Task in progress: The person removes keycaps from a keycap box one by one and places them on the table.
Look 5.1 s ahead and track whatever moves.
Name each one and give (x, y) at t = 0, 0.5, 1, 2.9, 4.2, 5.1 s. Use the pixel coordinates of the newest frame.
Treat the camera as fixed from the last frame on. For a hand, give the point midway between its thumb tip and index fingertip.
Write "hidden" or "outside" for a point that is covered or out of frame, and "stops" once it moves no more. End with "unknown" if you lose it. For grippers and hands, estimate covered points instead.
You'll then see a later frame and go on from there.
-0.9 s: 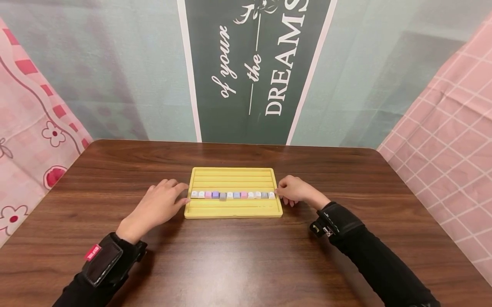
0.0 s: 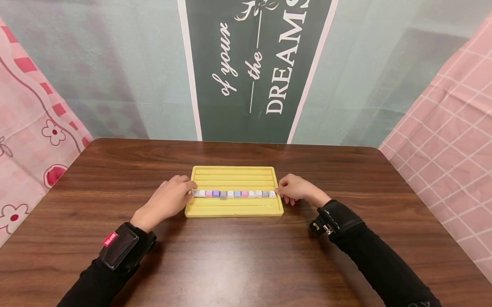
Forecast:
white keycap: (196, 194) (195, 192) (195, 193) (194, 205) (191, 224) (191, 223)
left hand: (196, 194) (198, 193) (198, 195) (198, 208) (192, 227) (191, 226)

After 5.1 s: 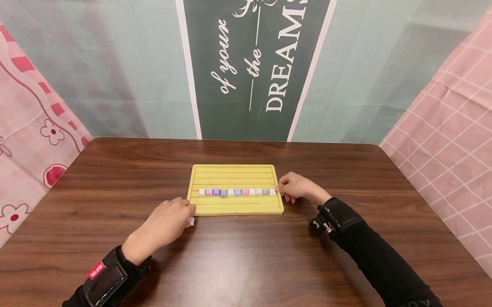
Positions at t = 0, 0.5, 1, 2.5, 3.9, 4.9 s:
left hand: (191, 225) (191, 225) (191, 224) (198, 211) (201, 198) (204, 196)

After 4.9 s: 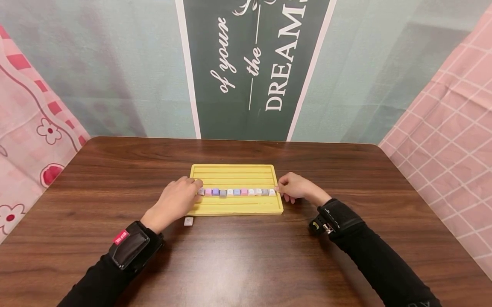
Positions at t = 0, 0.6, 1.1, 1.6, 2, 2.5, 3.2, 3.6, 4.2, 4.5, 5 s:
white keycap: (201, 193) (202, 192) (200, 190) (200, 190) (200, 190) (200, 190) (201, 190) (200, 191) (201, 195) (202, 200) (202, 208)
left hand: (203, 196) (202, 193) (201, 193) (202, 193) (203, 193) (203, 193) (202, 193) (202, 194) (203, 198) (203, 203) (205, 208)

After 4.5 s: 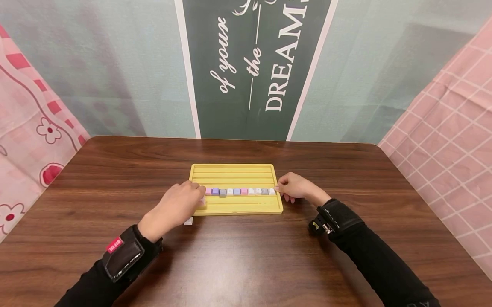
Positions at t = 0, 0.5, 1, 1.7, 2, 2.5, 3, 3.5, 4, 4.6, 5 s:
white keycap: (202, 201) (202, 210) (201, 218) (199, 220) stops
left hand: (204, 205) (206, 210) (202, 219) (201, 222) (200, 223) (200, 224) (199, 223) (199, 223) (200, 223) (203, 223) (204, 213)

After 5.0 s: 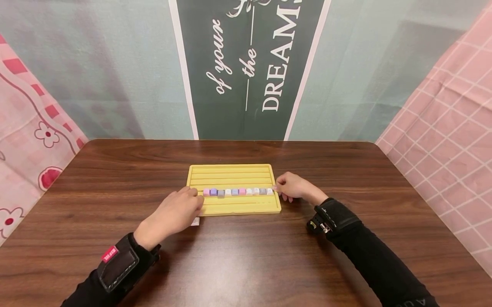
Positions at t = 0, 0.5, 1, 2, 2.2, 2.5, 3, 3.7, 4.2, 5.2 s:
left hand: (201, 213) (205, 200) stops

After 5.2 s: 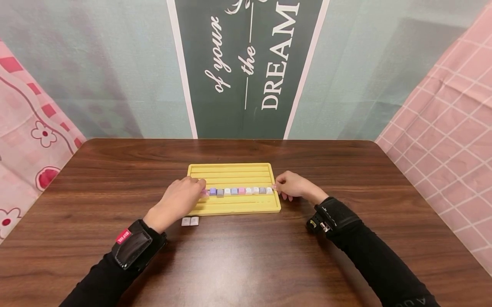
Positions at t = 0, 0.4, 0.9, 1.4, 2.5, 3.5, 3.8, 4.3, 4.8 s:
pink keycap: (205, 193) (206, 195) (206, 198) (206, 200) (207, 206) (207, 212) (206, 215) (206, 218) (204, 219)
left hand: (205, 196) (205, 198) (208, 199) (207, 201) (210, 207) (209, 213) (208, 217) (208, 220) (207, 222)

